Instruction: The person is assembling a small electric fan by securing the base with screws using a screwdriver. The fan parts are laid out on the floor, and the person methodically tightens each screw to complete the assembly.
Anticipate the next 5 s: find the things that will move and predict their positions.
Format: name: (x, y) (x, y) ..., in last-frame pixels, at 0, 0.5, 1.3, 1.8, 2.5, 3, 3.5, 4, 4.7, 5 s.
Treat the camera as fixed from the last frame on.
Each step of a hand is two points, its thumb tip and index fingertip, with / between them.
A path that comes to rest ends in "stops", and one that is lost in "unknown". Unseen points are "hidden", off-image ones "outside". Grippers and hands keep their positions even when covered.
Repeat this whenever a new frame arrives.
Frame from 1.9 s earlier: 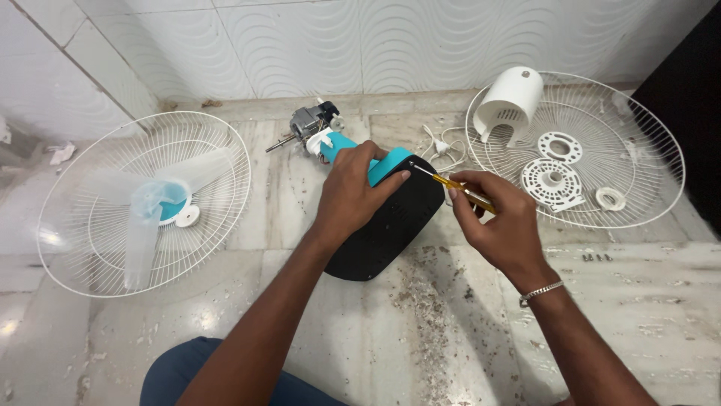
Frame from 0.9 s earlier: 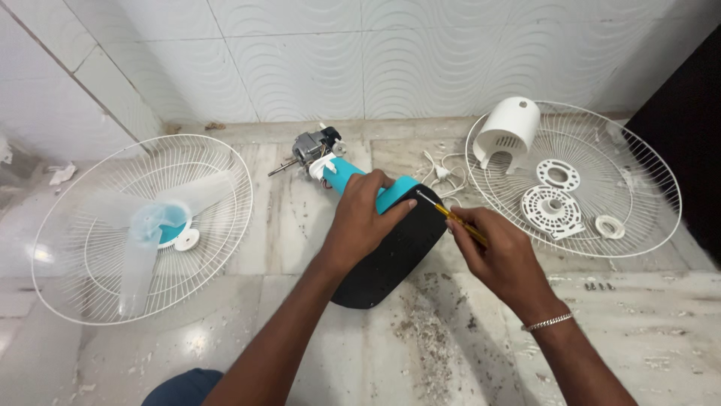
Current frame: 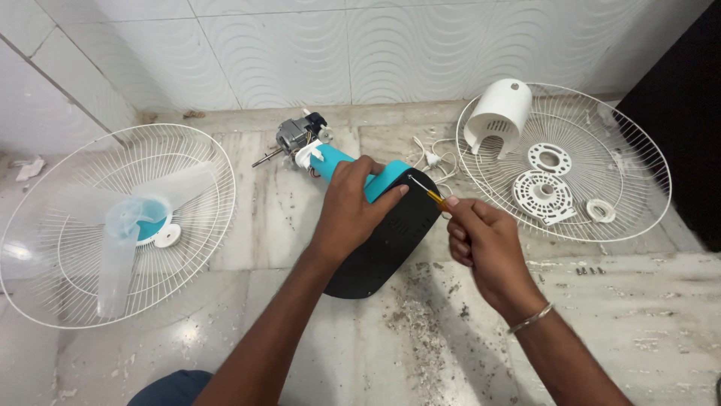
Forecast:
yellow-handled screwdriver: (442, 203) (447, 206) (443, 205) (443, 206) (449, 204) (450, 206) (450, 204) (431, 203) (459, 195) (453, 199)
right hand: (450, 202)/(442, 213) (458, 201)/(451, 211) (437, 213)/(447, 200) (454, 198)/(441, 211) (444, 209)/(450, 194) (442, 211)/(450, 197) (443, 208)/(450, 194) (437, 207)/(440, 219) (458, 195)/(452, 188) (451, 203)/(449, 191)

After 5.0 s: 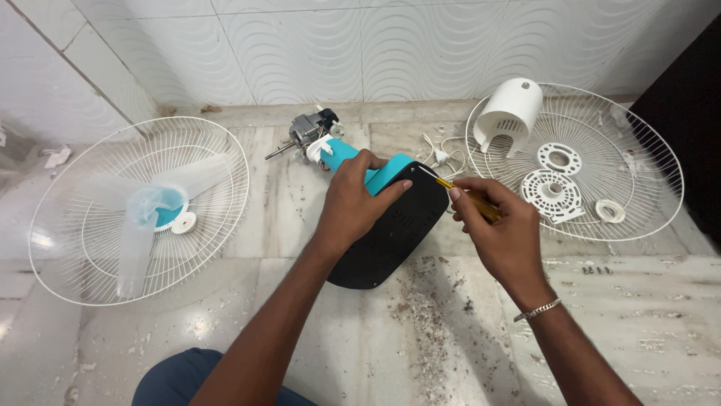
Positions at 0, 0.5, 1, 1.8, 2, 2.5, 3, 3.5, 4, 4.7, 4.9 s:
yellow-handled screwdriver: (457, 192) (454, 196) (450, 196) (445, 197) (467, 175) (457, 194) (454, 196) (451, 192) (442, 195) (465, 184) (455, 194)
right hand: (455, 195)/(454, 184) (452, 197)/(449, 191) (443, 204)/(449, 188) (456, 189)/(435, 200) (481, 180)/(467, 188) (452, 200)/(455, 184) (449, 203)/(451, 190) (446, 201)/(450, 187) (451, 190)/(439, 206) (458, 190)/(462, 179) (446, 203)/(452, 187)

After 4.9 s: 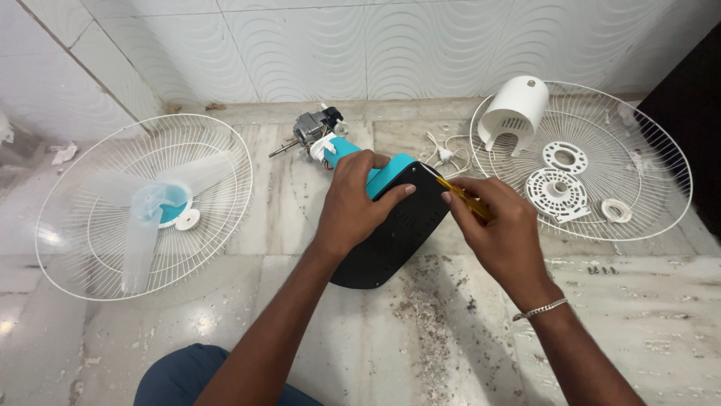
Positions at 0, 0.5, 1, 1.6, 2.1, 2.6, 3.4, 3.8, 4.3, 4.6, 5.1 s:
yellow-handled screwdriver: (456, 192) (451, 195) (452, 196) (448, 194) (444, 195) (473, 180) (455, 200) (447, 201) (444, 196) stops
left hand: (411, 189)/(384, 168) (411, 187)/(384, 167) (413, 189)/(386, 170) (412, 186)/(388, 172) (411, 183)/(389, 169) (418, 184)/(399, 155) stops
right hand: (448, 201)/(454, 184) (444, 203)/(449, 188) (445, 204)/(450, 191) (445, 205)/(447, 190) (456, 189)/(438, 204) (480, 186)/(472, 195) (448, 208)/(451, 194) (441, 210)/(443, 191) (443, 208)/(444, 187) stops

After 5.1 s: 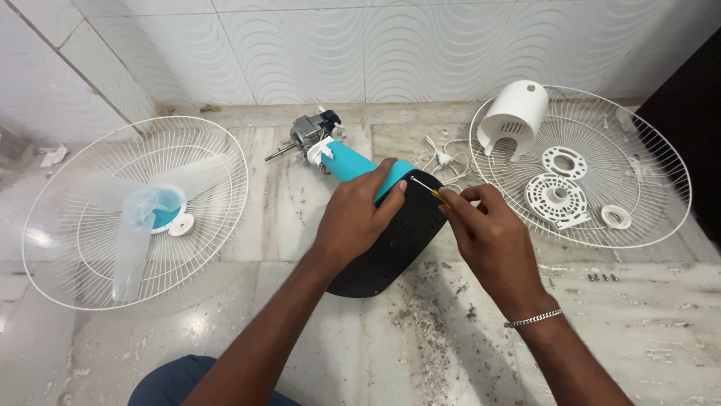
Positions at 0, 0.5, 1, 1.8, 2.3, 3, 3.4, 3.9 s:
turquoise fan body with black base: (376, 210) (379, 212) (378, 212) (378, 207) (386, 205) (380, 204) (393, 207) (395, 201)
yellow-handled screwdriver: (442, 198) (439, 205) (433, 203) (512, 185) (521, 194) (549, 192) (516, 247) (505, 266)
left hand: (403, 185)/(392, 161) (407, 188)/(395, 166) (404, 187)/(393, 164) (406, 193)/(372, 159) (371, 205)/(356, 186) (342, 213)/(324, 187) (423, 177)/(392, 122) (435, 199)/(434, 159)
right hand: (441, 214)/(439, 191) (433, 215)/(438, 200) (442, 201)/(428, 211) (526, 171)/(503, 183) (531, 178)/(511, 187) (546, 178)/(535, 183) (512, 260)/(512, 250) (504, 274)/(515, 264)

